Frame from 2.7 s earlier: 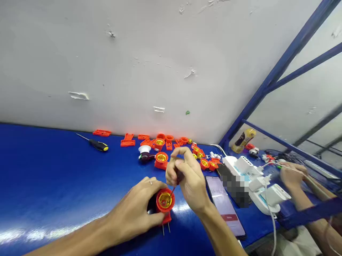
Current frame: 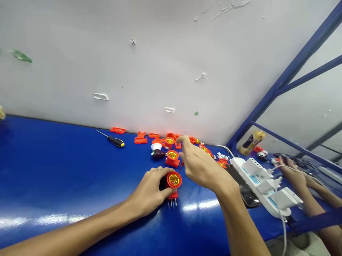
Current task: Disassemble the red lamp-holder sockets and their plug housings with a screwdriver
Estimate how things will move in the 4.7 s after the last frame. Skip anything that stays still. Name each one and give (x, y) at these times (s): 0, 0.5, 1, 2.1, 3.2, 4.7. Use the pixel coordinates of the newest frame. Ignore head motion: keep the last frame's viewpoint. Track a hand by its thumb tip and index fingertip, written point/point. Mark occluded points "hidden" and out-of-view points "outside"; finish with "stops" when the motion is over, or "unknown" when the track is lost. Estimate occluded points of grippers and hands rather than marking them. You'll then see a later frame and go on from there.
right hand: (183, 155)/(176, 147) (188, 157)/(182, 150) (189, 163)/(183, 156) (191, 158)/(188, 154) (188, 162)/(185, 163) (185, 167)/(182, 171)

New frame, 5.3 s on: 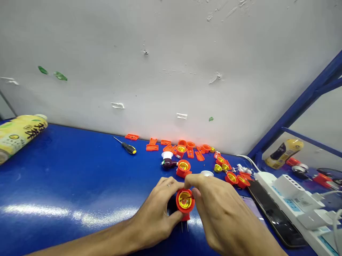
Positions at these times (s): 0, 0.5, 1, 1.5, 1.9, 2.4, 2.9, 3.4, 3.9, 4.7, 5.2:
red round lamp socket with brass lining: (185, 200) (185, 205) (184, 207) (184, 205) (188, 212) (187, 210) (186, 211) (186, 208) stops
red two-pin plug housing: (185, 216) (187, 221) (185, 223) (185, 222) (187, 230) (187, 227) (186, 228) (185, 225) stops
red-handled screwdriver: (193, 196) (191, 196) (188, 196) (189, 197) (198, 203) (194, 198) (191, 201) (196, 196) (195, 198) (193, 196) (192, 199)
left hand: (184, 208)/(191, 196) (181, 210)/(186, 203) (183, 213)/(187, 202) (183, 212)/(188, 200) (185, 220)/(191, 210) (186, 218)/(193, 203) (185, 218)/(192, 205) (182, 216)/(191, 201) (181, 216)/(191, 200) (183, 213)/(190, 197) (183, 215)/(190, 200)
right hand: (204, 194)/(186, 187) (196, 180)/(186, 175) (188, 181)/(185, 177) (212, 206)/(174, 194) (198, 188)/(187, 178) (223, 206)/(179, 187) (212, 199)/(178, 191) (200, 185)/(185, 173) (193, 175)/(189, 164) (199, 186)/(183, 173) (200, 192)/(185, 178)

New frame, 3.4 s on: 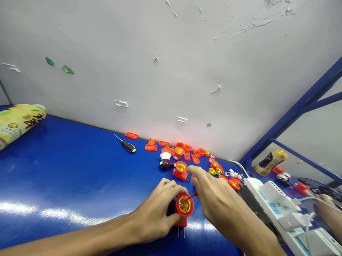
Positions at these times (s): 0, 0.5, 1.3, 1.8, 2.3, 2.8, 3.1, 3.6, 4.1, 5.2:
red round lamp socket with brass lining: (184, 205) (184, 204) (184, 202) (184, 203) (183, 201) (173, 181) (169, 181) (172, 176) stops
red two-pin plug housing: (182, 222) (182, 221) (182, 220) (182, 220) (182, 219) (180, 210) (180, 210) (182, 216) (181, 212) (180, 189)
red-handled screwdriver: (194, 194) (194, 196) (192, 194) (192, 195) (195, 197) (210, 186) (205, 196) (206, 199) (206, 201) (212, 196)
left hand: (178, 214)/(187, 200) (178, 214)/(187, 199) (179, 211)/(187, 197) (179, 213)/(187, 200) (182, 210)/(188, 196) (172, 186)/(176, 178) (161, 192)/(172, 166) (182, 205)/(180, 211) (170, 197)/(171, 204) (185, 186)/(187, 182)
right hand: (198, 184)/(185, 173) (193, 175)/(189, 165) (198, 185)/(184, 172) (199, 190)/(186, 177) (193, 184)/(191, 178) (214, 179)/(211, 167) (204, 189)/(203, 190) (209, 192)/(209, 195) (208, 194)/(208, 200) (221, 198)/(216, 196)

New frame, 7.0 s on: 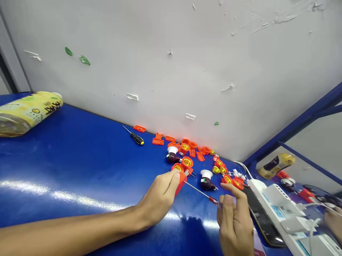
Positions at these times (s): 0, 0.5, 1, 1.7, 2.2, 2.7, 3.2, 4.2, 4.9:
red two-pin plug housing: (180, 182) (182, 181) (180, 185) (180, 181) (182, 182) (183, 185) (185, 185) (189, 186) (189, 206)
red-handled screwdriver: (209, 198) (208, 199) (207, 204) (210, 197) (208, 191) (209, 193) (210, 192) (203, 224) (209, 209)
left hand: (181, 171)/(179, 188) (191, 179)/(188, 180) (193, 186)/(190, 176) (190, 183)/(188, 174) (193, 186)/(191, 176) (193, 187)/(192, 177) (195, 186)/(193, 177) (196, 191)/(195, 180) (196, 212)/(198, 199)
right hand: (222, 199)/(222, 185) (221, 199)/(218, 186) (213, 196)/(210, 187) (219, 192)/(218, 180) (213, 187)/(213, 179) (219, 185)/(217, 179) (218, 187)/(218, 178) (206, 187)/(204, 182) (210, 208)/(212, 198)

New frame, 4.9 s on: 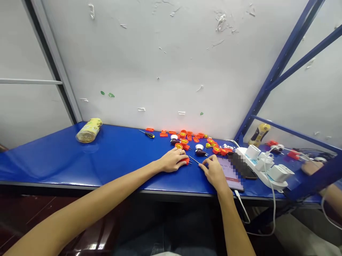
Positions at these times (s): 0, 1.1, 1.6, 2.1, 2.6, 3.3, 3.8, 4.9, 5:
red two-pin plug housing: (185, 161) (183, 149) stops
red-handled screwdriver: (199, 164) (198, 160) (198, 160) (200, 160) (199, 161) (199, 158) stops
left hand: (188, 161)/(189, 156) (186, 150)/(187, 147) (186, 151)/(186, 148) stops
right hand: (199, 162)/(201, 158) (196, 160)/(197, 159) (196, 161)/(196, 158) (200, 157)/(201, 153) (200, 157)/(200, 154) (199, 156)/(198, 155) (203, 154)/(202, 152) stops

